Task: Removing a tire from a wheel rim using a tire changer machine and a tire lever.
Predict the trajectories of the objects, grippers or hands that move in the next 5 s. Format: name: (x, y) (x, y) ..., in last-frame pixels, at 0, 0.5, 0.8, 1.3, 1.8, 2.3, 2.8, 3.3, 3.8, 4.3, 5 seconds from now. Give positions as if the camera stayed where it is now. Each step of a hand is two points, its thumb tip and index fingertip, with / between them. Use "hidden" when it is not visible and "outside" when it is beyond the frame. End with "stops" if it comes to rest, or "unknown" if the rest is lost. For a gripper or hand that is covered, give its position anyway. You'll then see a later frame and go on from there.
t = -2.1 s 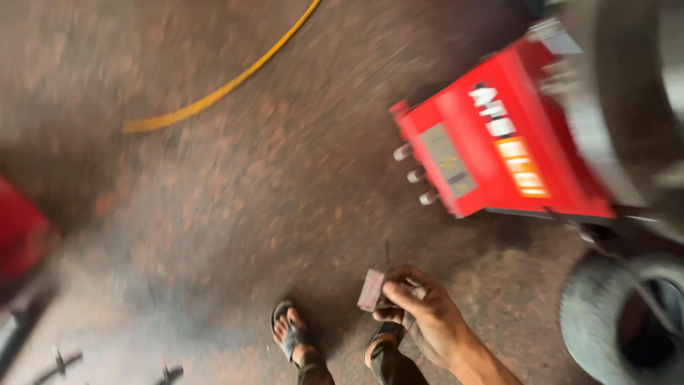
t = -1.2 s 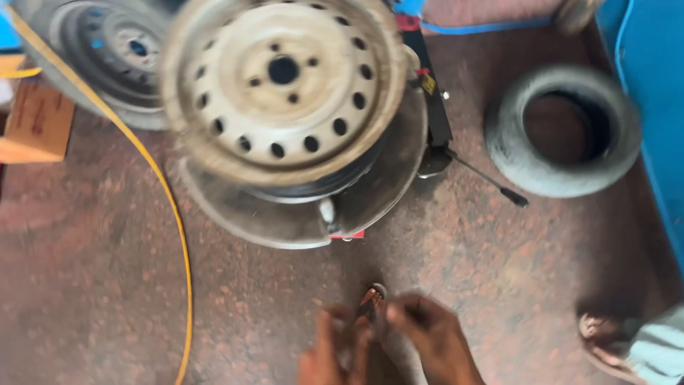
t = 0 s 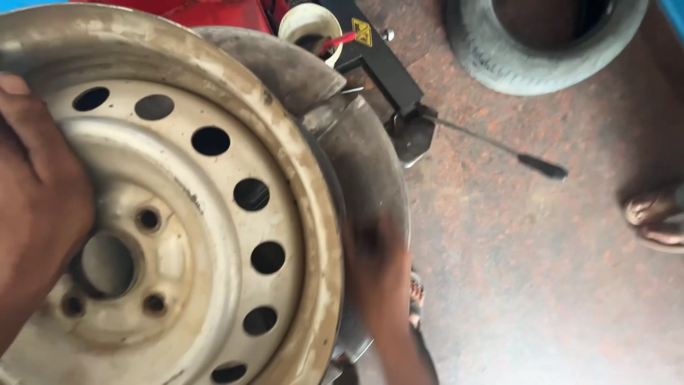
beige steel wheel rim: (135, 224) (126, 208) (126, 233) (119, 248) (117, 235) (107, 244) (116, 239) (126, 241) (126, 237) (120, 241) (105, 196)
small piece of sandpaper: (369, 246) (357, 190) (349, 157) (356, 204) (336, 132) (351, 217) (334, 128) hidden hidden hidden (334, 101)
round metal tire changer turntable: (358, 160) (358, 160) (358, 160) (358, 160) (358, 160) (311, 97) (314, 80) (337, 103) (331, 91) (297, 63) (310, 38)
right hand: (338, 208)/(355, 204) (340, 175)/(364, 166) (323, 164)/(335, 160) (323, 170)/(341, 164) (316, 151)/(341, 142) (316, 174)/(331, 173) (317, 135)/(344, 124) (323, 157)/(343, 158) (316, 157)/(344, 146) (309, 141)/(340, 131) (312, 121)/(328, 123)

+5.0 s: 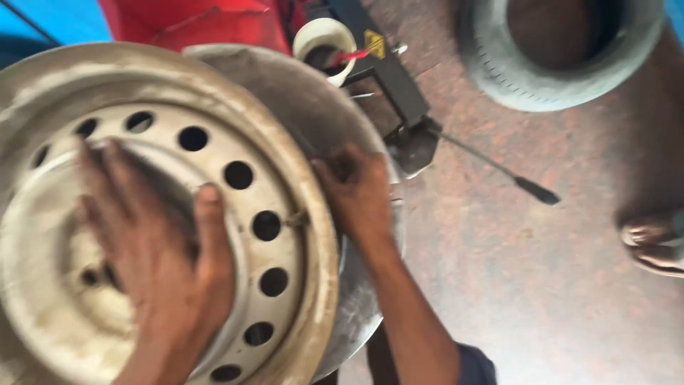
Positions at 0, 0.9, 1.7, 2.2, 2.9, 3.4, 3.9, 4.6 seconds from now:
beige steel wheel rim: (139, 235) (139, 262) (156, 263) (150, 250) (166, 255) (156, 247) (165, 243) (176, 244)
small piece of sandpaper: (342, 167) hidden hidden hidden hidden (365, 227) (348, 176) hidden
round metal tire changer turntable: (321, 123) (328, 150) (351, 187) (351, 187) (362, 152) (343, 131) (333, 122) (361, 133)
left hand: (224, 199)/(123, 152) (235, 256)/(176, 180) (240, 255)/(192, 179) (232, 248)/(188, 174) (227, 219)/(143, 163) (228, 236)/(133, 164) (231, 220)/(138, 165) (225, 213)/(140, 153)
right hand: (323, 186)/(337, 185) (324, 197)/(353, 185) (356, 268)/(366, 255) (336, 278)/(348, 270) (341, 204)/(367, 192) (337, 202)/(362, 190) (336, 194)/(363, 180) (351, 202)/(380, 186)

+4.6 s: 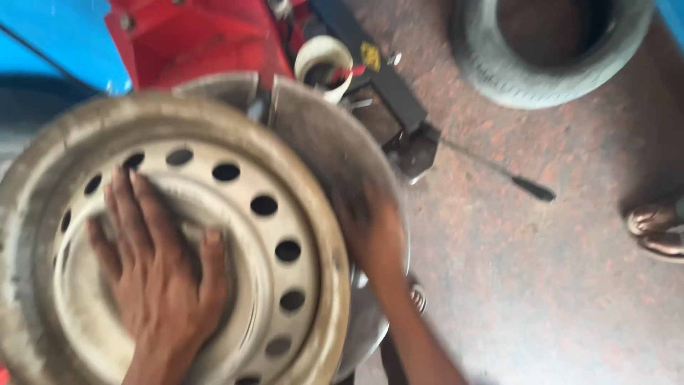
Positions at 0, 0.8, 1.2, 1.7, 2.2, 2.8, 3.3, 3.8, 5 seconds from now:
beige steel wheel rim: (166, 262) (168, 277) (178, 279) (176, 267) (173, 276) (178, 274) (181, 271) (184, 284) (161, 291)
small piece of sandpaper: hidden hidden hidden hidden (373, 272) (378, 250) hidden hidden (368, 255)
round metal tire changer turntable: (337, 144) (334, 155) (326, 151) (341, 153) (348, 167) (363, 172) (347, 161) (372, 186) (338, 172)
left hand: (211, 230)/(126, 178) (188, 233)/(115, 183) (188, 238)/(116, 195) (191, 226)/(117, 178) (195, 225)/(122, 176) (183, 219)/(107, 176) (185, 221)/(124, 167) (187, 214)/(115, 166) (190, 213)/(145, 158)
right hand: (337, 207)/(365, 190) (336, 213)/(358, 198) (335, 209)/(355, 194) (345, 215)/(366, 200) (355, 233)/(380, 214) (358, 229)/(376, 224) (348, 214)/(376, 197) (355, 227)/(385, 210) (341, 227)/(356, 218)

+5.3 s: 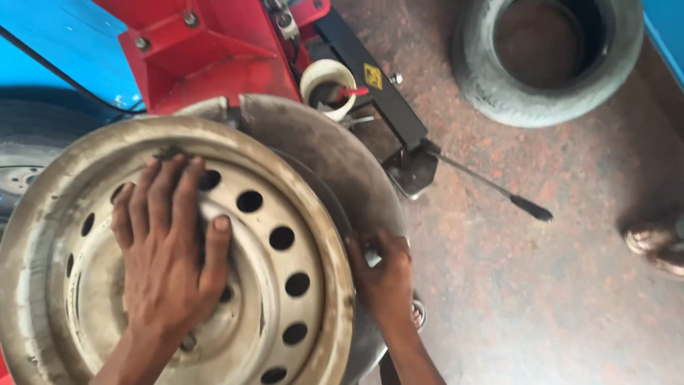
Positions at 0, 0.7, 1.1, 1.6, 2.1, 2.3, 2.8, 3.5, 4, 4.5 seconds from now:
beige steel wheel rim: (176, 273) (181, 278) (178, 280) (175, 273) (181, 274) (173, 276) (179, 263) (179, 256) (195, 250) (194, 253)
round metal tire changer turntable: (347, 176) (357, 183) (352, 183) (328, 158) (326, 159) (341, 173) (325, 145) (350, 172) (337, 132) (356, 156)
left hand: (224, 222)/(194, 161) (209, 194)/(140, 145) (219, 201)/(168, 148) (239, 226)/(219, 161) (258, 236)/(249, 170) (247, 226)/(226, 163) (258, 240)/(242, 175) (265, 261)/(258, 190) (265, 253)/(252, 184) (239, 235)/(215, 177)
right hand: (343, 226)/(361, 221) (349, 239)/(369, 226) (344, 240)/(366, 221) (344, 228)/(351, 220) (331, 203)/(339, 195) (342, 242)/(349, 231) (321, 195)/(331, 190) (345, 229)/(358, 216) (335, 190)/(343, 184) (353, 228)/(357, 217)

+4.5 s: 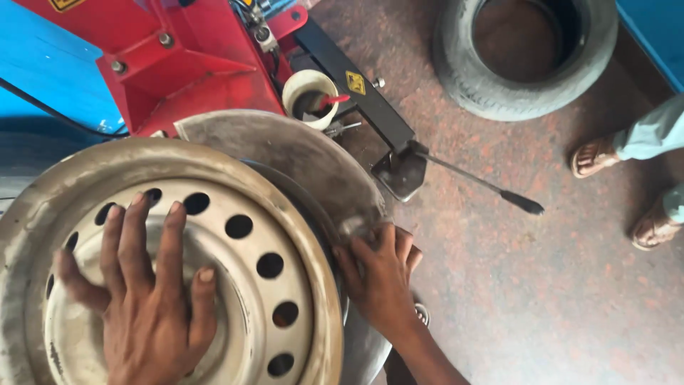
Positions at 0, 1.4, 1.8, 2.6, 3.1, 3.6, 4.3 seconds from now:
beige steel wheel rim: (160, 294) (166, 299) (167, 279) (163, 289) (154, 284) stops
round metal tire changer turntable: (326, 176) (345, 206) (349, 205) (319, 171) (320, 173) (298, 153) (298, 149)
left hand: (209, 270)/(179, 212) (207, 270)/(191, 211) (197, 267)/(175, 206) (152, 243)/(97, 202) (164, 241)/(137, 192) (183, 248)/(152, 193) (208, 265)/(203, 202)
right hand: (335, 246)/(339, 233) (350, 319)/(356, 293) (355, 305)/(360, 289) (323, 214)/(329, 206) (332, 242)/(335, 223) (318, 211)/(326, 207) (318, 217)/(328, 212)

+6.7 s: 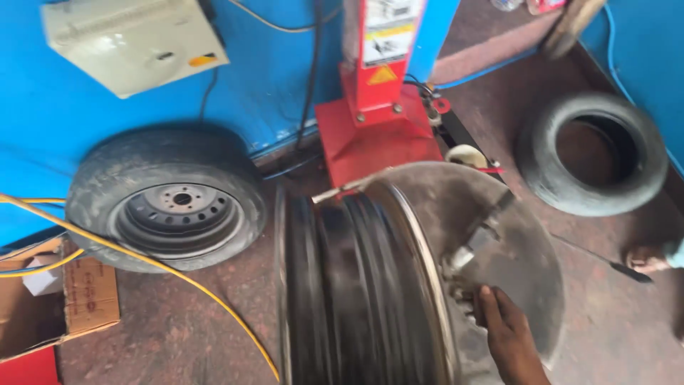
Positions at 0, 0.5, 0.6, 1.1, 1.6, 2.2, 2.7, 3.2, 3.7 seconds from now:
beige steel wheel rim: hidden (369, 317) (352, 332) (376, 338) (431, 275) (457, 245) stops
small piece of sandpaper: hidden hidden hidden (543, 379) (572, 271) (534, 313) (528, 292) (523, 290) (537, 294)
right hand: (486, 292)/(472, 298) (395, 278)/(390, 261) (389, 294)/(386, 273) (509, 363)/(505, 360) (562, 249)/(544, 258) (524, 300)/(519, 293) (519, 275)/(523, 277) (512, 271)/(515, 267) (526, 287)/(544, 279)

